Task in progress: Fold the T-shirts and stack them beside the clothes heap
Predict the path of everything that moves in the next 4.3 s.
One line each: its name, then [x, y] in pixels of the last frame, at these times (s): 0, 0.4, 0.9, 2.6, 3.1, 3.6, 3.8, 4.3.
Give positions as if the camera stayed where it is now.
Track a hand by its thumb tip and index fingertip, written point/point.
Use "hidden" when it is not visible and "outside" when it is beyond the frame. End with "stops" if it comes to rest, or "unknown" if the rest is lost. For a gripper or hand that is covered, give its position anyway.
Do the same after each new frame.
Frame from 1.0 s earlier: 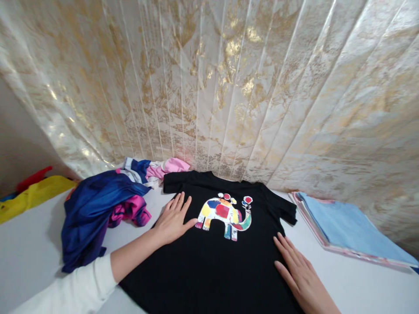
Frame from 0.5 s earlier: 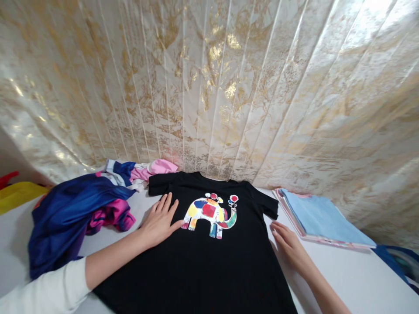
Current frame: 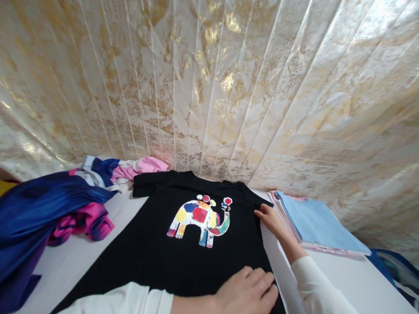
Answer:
black T-shirt with colorful elephant print: [191, 244] [192, 245] [192, 246] [192, 246] [192, 246] [189, 244] [188, 244] [182, 244]
left hand: [278, 312]/[274, 289] outside/[284, 299] [276, 305]/[287, 300] [202, 288]/[219, 263] [151, 291]/[170, 252] [147, 288]/[164, 249] [147, 293]/[160, 242] [145, 290]/[153, 242]
right hand: [255, 209]/[261, 214] [253, 206]/[257, 209] [264, 228]/[262, 224] [280, 313]/[266, 266] [181, 224]/[165, 215] [148, 204]/[142, 207] [149, 201]/[144, 205] [151, 207]/[139, 202]

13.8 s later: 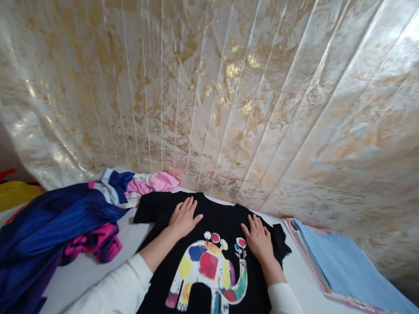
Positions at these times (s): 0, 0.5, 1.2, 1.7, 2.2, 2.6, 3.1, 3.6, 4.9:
black T-shirt with colorful elephant print: [204, 281] [204, 281] [202, 277] [204, 278] [202, 293] stops
left hand: [200, 215]/[197, 203] [208, 222]/[206, 209] [180, 194]/[179, 191] [186, 190]/[188, 189] [201, 206]/[200, 195] [188, 238]/[189, 219] [172, 262]/[169, 232] [177, 278]/[181, 244] outside/[182, 291]
right hand: [243, 228]/[248, 217] [237, 225]/[245, 215] [235, 220]/[245, 212] [235, 219]/[245, 212] [235, 220]/[240, 210] [241, 254]/[246, 236] [247, 299]/[254, 267] [248, 303]/[254, 270] outside

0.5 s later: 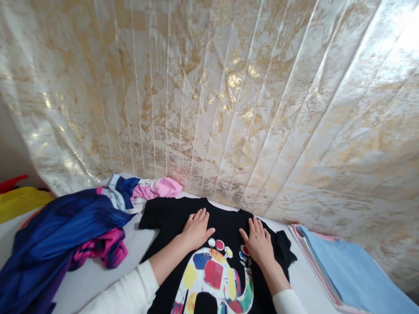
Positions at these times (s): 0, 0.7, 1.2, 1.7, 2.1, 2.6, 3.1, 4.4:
black T-shirt with colorful elephant print: [209, 283] [208, 284] [210, 285] [208, 300] stops
left hand: [213, 226]/[210, 213] [184, 198]/[184, 195] [190, 195]/[192, 194] [206, 210]/[204, 199] [193, 242]/[193, 223] [178, 267]/[175, 236] [183, 283]/[186, 248] outside/[188, 297]
right hand: [242, 230]/[250, 219] [240, 224]/[250, 216] [240, 224]/[249, 216] [240, 225]/[244, 215] [246, 260]/[251, 241] [254, 307]/[260, 274] [255, 311]/[261, 276] outside

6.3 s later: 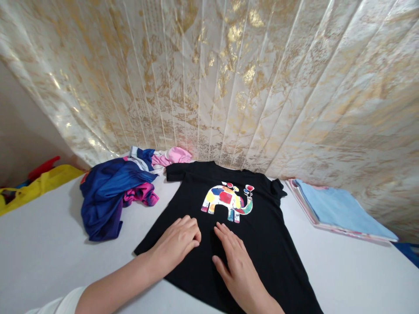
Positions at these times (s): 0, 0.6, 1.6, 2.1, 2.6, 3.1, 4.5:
left hand: [196, 241]/[196, 246] [187, 245]/[185, 252] [189, 260]/[189, 264] [175, 232]/[171, 242] [98, 192]/[106, 188] [162, 219]/[162, 223] outside/[322, 310]
right hand: [220, 255]/[214, 230] [219, 255]/[214, 229] [219, 255]/[214, 229] [218, 255]/[214, 229] [216, 255]/[211, 232] [215, 256]/[209, 233] [273, 220]/[267, 206]

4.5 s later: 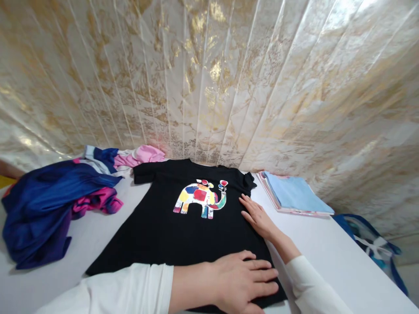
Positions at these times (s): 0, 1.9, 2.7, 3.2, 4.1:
left hand: outside/[278, 285] [252, 252]/[260, 245] [190, 198]/[191, 187] [192, 188]/[191, 179] [180, 190]/[181, 178]
right hand: [243, 212]/[238, 200] [247, 186]/[243, 180] [226, 199]/[233, 188] [209, 187]/[212, 180] [222, 196]/[226, 185]

